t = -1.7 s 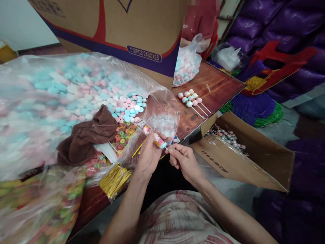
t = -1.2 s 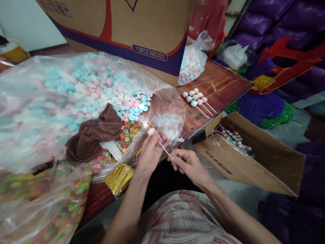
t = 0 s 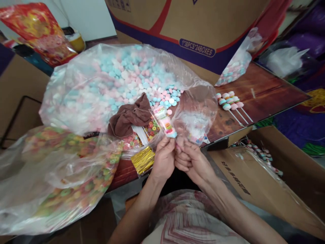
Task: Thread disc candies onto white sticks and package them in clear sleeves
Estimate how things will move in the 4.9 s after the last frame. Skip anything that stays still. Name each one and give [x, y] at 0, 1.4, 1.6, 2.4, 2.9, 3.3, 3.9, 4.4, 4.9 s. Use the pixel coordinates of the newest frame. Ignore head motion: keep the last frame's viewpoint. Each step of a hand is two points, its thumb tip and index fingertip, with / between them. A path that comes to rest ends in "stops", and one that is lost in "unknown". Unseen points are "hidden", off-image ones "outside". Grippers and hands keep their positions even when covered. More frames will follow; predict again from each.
candy skewer in clear sleeve: [167, 124] [168, 121] [169, 117] [162, 114] [159, 113] [169, 116] [171, 118] [178, 120] [184, 122]
gold twist tie: hidden [165, 134] [166, 131] [161, 127] [161, 127] [166, 131] [170, 134] [174, 134] [178, 136]
left hand: [176, 138]/[177, 138] [170, 132]/[163, 133] [173, 131]/[166, 131] [163, 124]/[160, 129] [159, 124]/[157, 129] [168, 126]/[165, 132] [169, 127]/[167, 133] [176, 130]/[170, 136] [179, 131]/[177, 133]
right hand: [178, 143]/[180, 151] [174, 130]/[177, 131] [175, 128]/[178, 129] [172, 128]/[171, 130] [177, 129]/[174, 127] [175, 131]/[174, 135] [173, 133]/[174, 137] [175, 135]/[180, 138] [181, 134]/[184, 139]

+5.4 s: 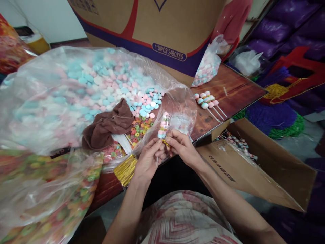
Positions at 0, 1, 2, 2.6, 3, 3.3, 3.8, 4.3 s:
candy skewer in clear sleeve: [164, 127] [181, 151] [260, 139] hidden hidden hidden hidden hidden
gold twist tie: [165, 142] [179, 131] hidden hidden hidden hidden hidden hidden
left hand: [165, 139]/[162, 142] [165, 131]/[178, 140] [177, 137]/[176, 133] [164, 126]/[167, 121] [171, 128]/[173, 127] [184, 127]/[186, 133] [176, 133]/[173, 129] [168, 129]/[171, 131]
right hand: [166, 138]/[170, 143] [186, 135]/[185, 142] [220, 132]/[217, 131] [181, 133]/[184, 129] [195, 128]/[190, 131] [192, 134]/[185, 134] [181, 136]/[183, 136] [186, 132]/[189, 142]

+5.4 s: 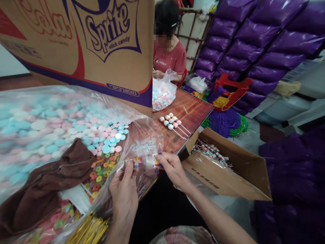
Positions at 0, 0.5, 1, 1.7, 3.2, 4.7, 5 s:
pastel candy skewer on white stick: [167, 123] [168, 124] [160, 154] [156, 171] [145, 176] [129, 181] [128, 179]
clear printed candy sleeve: [143, 163] [138, 158] [133, 158] [137, 170] [140, 174] [126, 178] [124, 176]
left hand: [133, 159]/[131, 161] [121, 162]/[124, 163] [114, 163]/[117, 164] [113, 166]/[117, 168] [122, 168]/[123, 169] [122, 157]/[126, 162] [130, 159]/[130, 167]
right hand: [158, 153]/[165, 165] [179, 131]/[176, 132] [183, 157]/[180, 161] [179, 167]/[179, 174] [164, 178]/[167, 187] [141, 189]/[145, 196] [138, 193]/[141, 198]

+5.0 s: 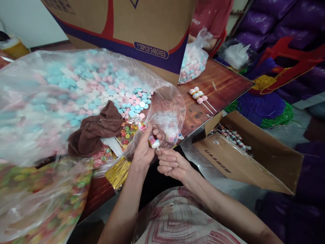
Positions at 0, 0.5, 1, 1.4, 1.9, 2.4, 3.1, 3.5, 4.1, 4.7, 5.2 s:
left hand: [153, 121]/[153, 129] [154, 122]/[154, 128] [152, 124]/[156, 128] [149, 123]/[158, 127] [155, 125]/[160, 130] [150, 128]/[153, 130] [154, 129]/[157, 131] [160, 130]/[163, 131] [153, 123]/[156, 130] [159, 127]/[162, 131] [152, 122]/[153, 127]
right hand: [159, 150]/[161, 153] [160, 150]/[160, 158] [166, 146]/[160, 144] [171, 146]/[164, 146] [169, 146]/[163, 146] [170, 144]/[166, 143] [167, 146]/[162, 144] [164, 144]/[159, 143] [162, 142]/[161, 145] [163, 143]/[157, 145] [163, 142]/[160, 142]

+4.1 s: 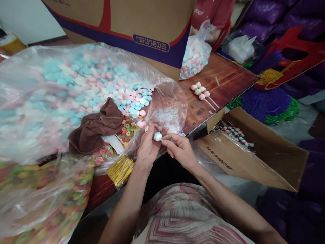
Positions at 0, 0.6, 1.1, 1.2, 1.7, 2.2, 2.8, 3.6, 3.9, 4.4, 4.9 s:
pastel candy skewer on white stick: [152, 132] [152, 129] [150, 133] [150, 133] [150, 134] [152, 133] [157, 125] [157, 123] [157, 123] [158, 120] [150, 123]
clear printed candy sleeve: [149, 130] [150, 128] [148, 132] [148, 132] [148, 131] [149, 131] [156, 123] [155, 121] [156, 122] [159, 121] [150, 124]
left hand: [154, 120]/[157, 127] [160, 124]/[163, 128] [153, 120]/[154, 125] [152, 119]/[154, 126] [149, 119]/[154, 127] [153, 120]/[157, 127] [160, 128]/[162, 129] [157, 128]/[158, 131] [159, 127]/[157, 133] [166, 135]/[163, 143] [160, 128]/[161, 130]
right hand: [163, 140]/[161, 143] [164, 141]/[158, 142] [164, 140]/[161, 140] [165, 140]/[160, 136] [163, 145]/[154, 139] [162, 143]/[161, 140] [167, 135]/[166, 141] [167, 141]/[169, 147] [167, 143]/[166, 147] [168, 139]/[167, 144] [163, 144]/[160, 147]

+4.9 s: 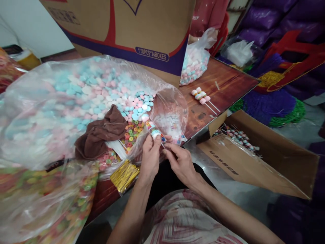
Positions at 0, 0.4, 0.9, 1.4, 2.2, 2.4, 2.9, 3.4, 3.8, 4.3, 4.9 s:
pastel candy skewer on white stick: [152, 129] [151, 129] [147, 131] [111, 141] [138, 133] [139, 131] [140, 131] [142, 126] [134, 140] [135, 143] [140, 143]
clear printed candy sleeve: [153, 129] [151, 130] [147, 131] [111, 141] [138, 133] [139, 131] [140, 131] [142, 126] [137, 142] [137, 145] [142, 145]
gold twist tie: [150, 141] [148, 142] [143, 146] [149, 144] [143, 146] [145, 148] [149, 141] stops
left hand: [163, 134]/[164, 135] [166, 139]/[171, 141] [160, 144]/[165, 138] [123, 156]/[120, 166] [138, 144]/[136, 147] [143, 144]/[139, 145] [146, 146]/[142, 147] [150, 139]/[147, 140] [127, 127]/[138, 128] [127, 128]/[135, 132] [136, 128]/[144, 137]
right hand: [166, 149]/[163, 152] [166, 149]/[169, 160] [160, 142]/[165, 152] [149, 151]/[149, 157] [148, 142]/[149, 132] [148, 145]/[154, 143] [152, 143]/[155, 146] [152, 152]/[157, 157] [153, 154]/[159, 161] [158, 160]/[148, 155] [151, 164]/[145, 147]

